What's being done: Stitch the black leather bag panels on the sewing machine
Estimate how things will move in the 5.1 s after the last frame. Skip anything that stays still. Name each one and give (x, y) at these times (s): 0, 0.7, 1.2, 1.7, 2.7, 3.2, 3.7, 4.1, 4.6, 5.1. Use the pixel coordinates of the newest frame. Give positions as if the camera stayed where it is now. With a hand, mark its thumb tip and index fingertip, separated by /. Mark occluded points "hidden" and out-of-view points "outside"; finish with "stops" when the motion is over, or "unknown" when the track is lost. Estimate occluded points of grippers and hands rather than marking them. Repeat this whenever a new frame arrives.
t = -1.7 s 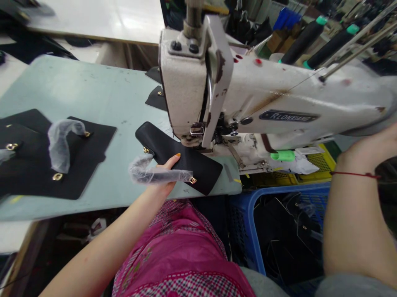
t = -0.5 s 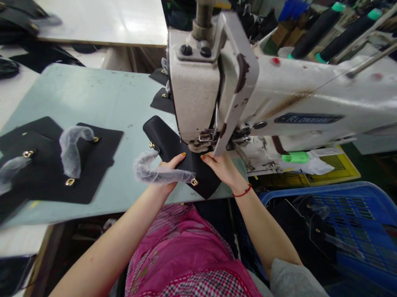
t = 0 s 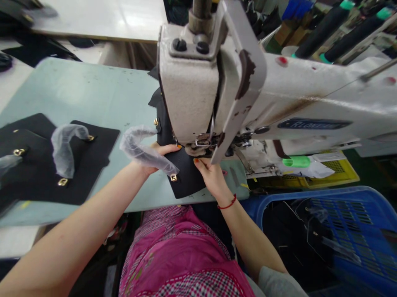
black leather bag panel with wrapped handle: (177, 148) (172, 148) (175, 157) (173, 155) (172, 155) (172, 153) (165, 145) (161, 139) (157, 156) (153, 172)
left hand: (183, 149)/(180, 137) (176, 131)/(178, 128) (157, 185)/(171, 173) (184, 172)/(182, 169) unknown
right hand: (195, 158)/(198, 172) (191, 162)/(196, 175) (192, 175)/(186, 179) (191, 185)/(186, 186) (193, 177)/(189, 187) (192, 169)/(190, 180) (190, 156)/(187, 167) (192, 161)/(186, 170) (192, 169)/(188, 177) (203, 163)/(199, 169)

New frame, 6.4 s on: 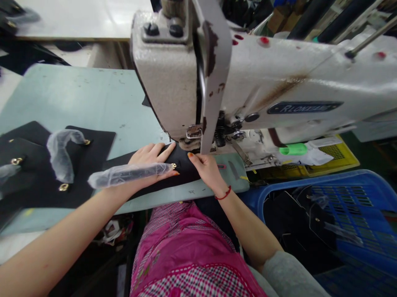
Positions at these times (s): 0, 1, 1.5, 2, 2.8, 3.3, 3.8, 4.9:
black leather bag panel with wrapped handle: (152, 169) (145, 167) (141, 161) (150, 151) (136, 156) (135, 155) (151, 183) (156, 191)
left hand: (177, 172)/(173, 146) (175, 161)/(168, 146) unknown
right hand: (190, 155)/(199, 168) (192, 169)/(192, 181) (189, 157)/(190, 171) (186, 148)/(183, 160) (187, 156)/(183, 166) (181, 169)/(178, 181) (187, 173)/(185, 184) (181, 155)/(185, 168)

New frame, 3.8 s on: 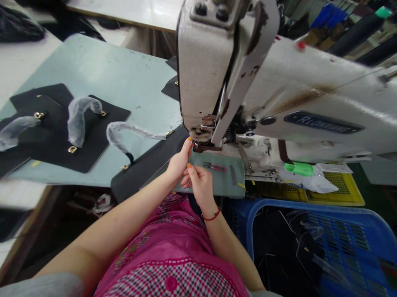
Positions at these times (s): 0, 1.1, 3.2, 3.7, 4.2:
black leather bag panel with wrapped handle: (152, 165) (155, 174) (179, 180) (164, 182) (148, 185)
left hand: (191, 141)/(194, 155) (191, 143)/(197, 134) (179, 154)/(181, 145) unknown
right hand: (189, 165)/(184, 175) (187, 146)/(187, 160) unknown

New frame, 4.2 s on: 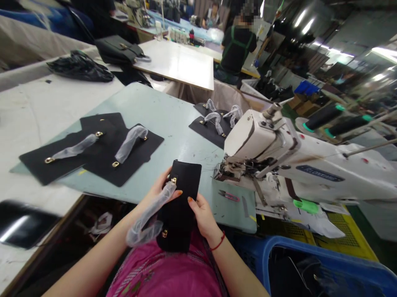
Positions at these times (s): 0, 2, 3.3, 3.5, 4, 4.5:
black leather bag panel with wrapped handle: (180, 205) (207, 155) stops
black leather bag panel with wrapped handle: (130, 153) (194, 185) (201, 162) (201, 163) (205, 161) (205, 159)
right hand: (188, 198)/(185, 192) (210, 203)/(202, 194) (219, 175)/(209, 181) stops

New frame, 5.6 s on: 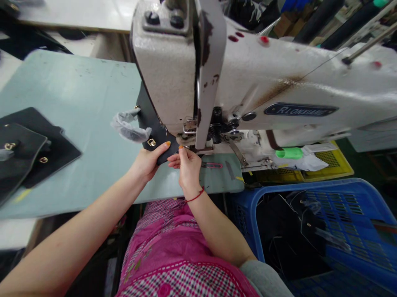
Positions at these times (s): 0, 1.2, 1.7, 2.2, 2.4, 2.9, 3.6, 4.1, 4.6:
black leather bag panel with wrapped handle: (156, 129) (156, 129) (150, 113) (146, 101) (76, 113) hidden hidden hidden hidden
black leather bag panel with wrapped handle: (155, 128) (136, 161) (114, 165) (114, 165) (114, 165) (114, 165) (141, 157) (135, 169) (142, 165)
pink thread snips: (212, 165) hidden hidden (198, 170) (173, 150) (205, 173) (218, 170) stops
left hand: (171, 144)/(169, 141) (188, 169)/(193, 167) unknown
right hand: (180, 145)/(173, 157) (201, 159)/(198, 165) (216, 167)/(213, 164) (195, 174)/(196, 173) (174, 156)/(179, 155) (203, 174)/(203, 173) (184, 158)/(187, 169) (187, 156)/(189, 169) (187, 153)/(192, 167)

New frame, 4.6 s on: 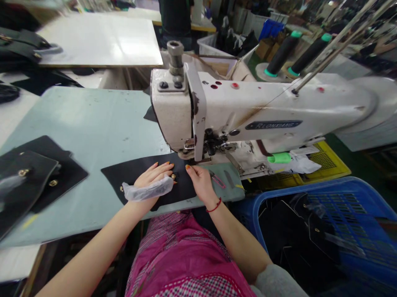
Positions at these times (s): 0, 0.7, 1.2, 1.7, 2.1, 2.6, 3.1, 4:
black leather bag panel with wrapped handle: (150, 179) (150, 171) (152, 179) (153, 176) (146, 173) (145, 171) (148, 168) (152, 166)
left hand: (169, 182)/(171, 173) (170, 170)/(169, 167) unknown
right hand: (188, 166)/(192, 178) (186, 179)/(186, 186) (184, 177)/(185, 185) (184, 178)/(183, 186) (187, 180)/(189, 191) (186, 177)/(188, 189) (184, 168)/(188, 181) (183, 162)/(186, 175)

